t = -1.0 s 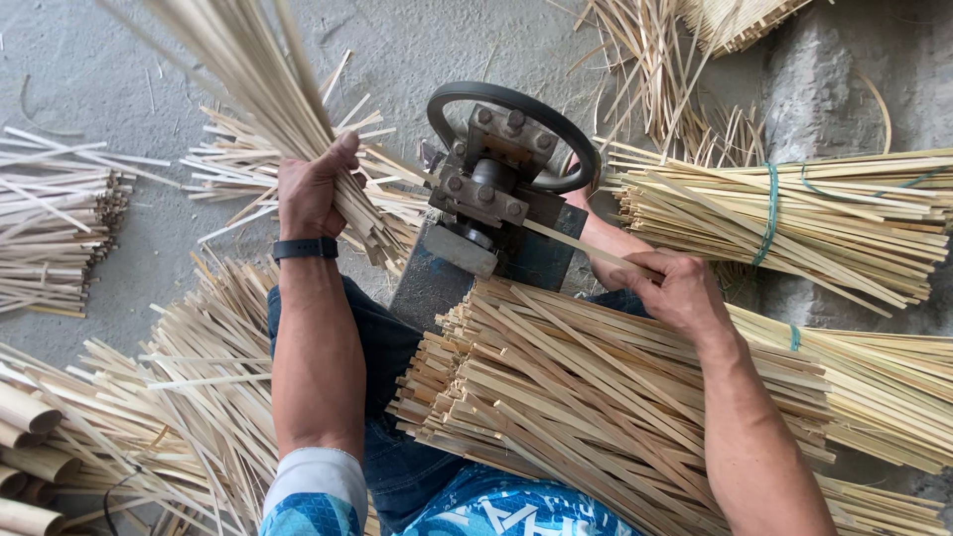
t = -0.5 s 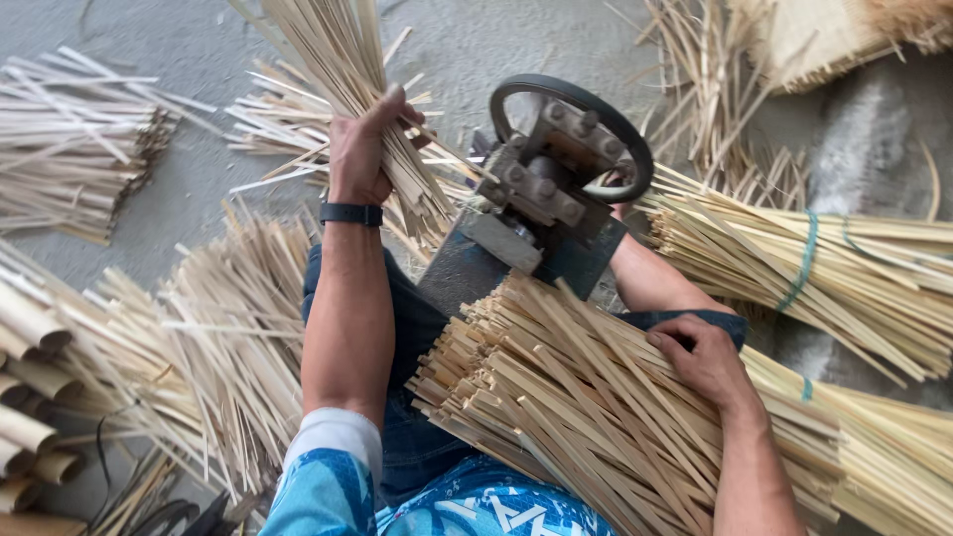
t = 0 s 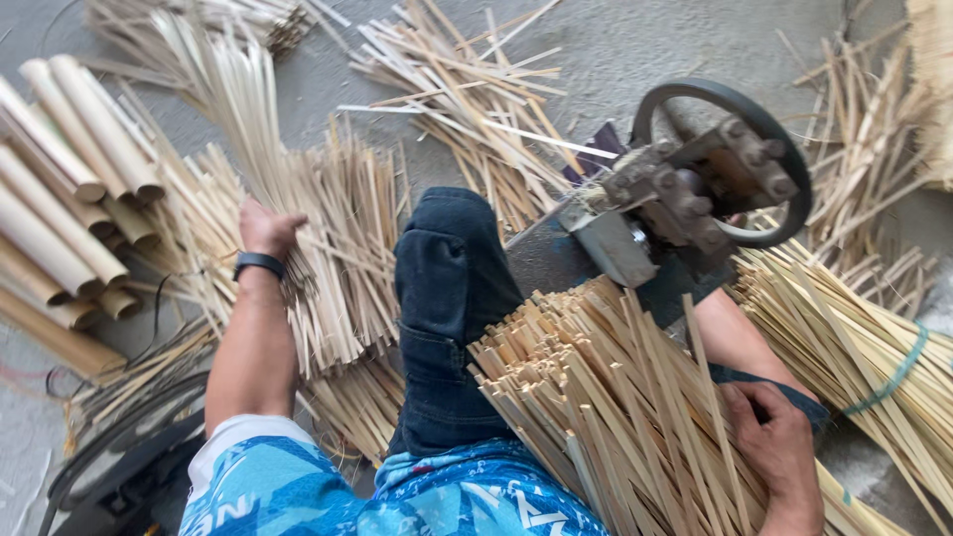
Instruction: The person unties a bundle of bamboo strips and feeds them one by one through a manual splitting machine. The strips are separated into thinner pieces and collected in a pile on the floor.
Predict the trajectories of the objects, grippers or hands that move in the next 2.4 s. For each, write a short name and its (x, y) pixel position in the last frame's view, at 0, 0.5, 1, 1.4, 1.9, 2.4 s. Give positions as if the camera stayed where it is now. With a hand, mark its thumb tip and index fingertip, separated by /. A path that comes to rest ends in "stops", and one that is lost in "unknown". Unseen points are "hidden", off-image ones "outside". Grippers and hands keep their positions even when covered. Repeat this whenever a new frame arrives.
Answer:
bunch of thin split bamboo strips: (253, 149) (247, 267) stops
single bamboo strip: hidden (714, 394) (725, 438) (752, 372) (611, 190) (526, 75)
left hand: (313, 204)/(276, 201) (343, 274)/(286, 261) (539, 121)/(492, 59) (632, 123)/(609, 91) (624, 156)/(627, 146) (563, 103)/(580, 107)
right hand: (726, 390)/(733, 385) (730, 461)/(740, 444) (741, 486)/(746, 470) (790, 437)/(804, 420) (720, 467)/(739, 451) (767, 418)/(774, 404)

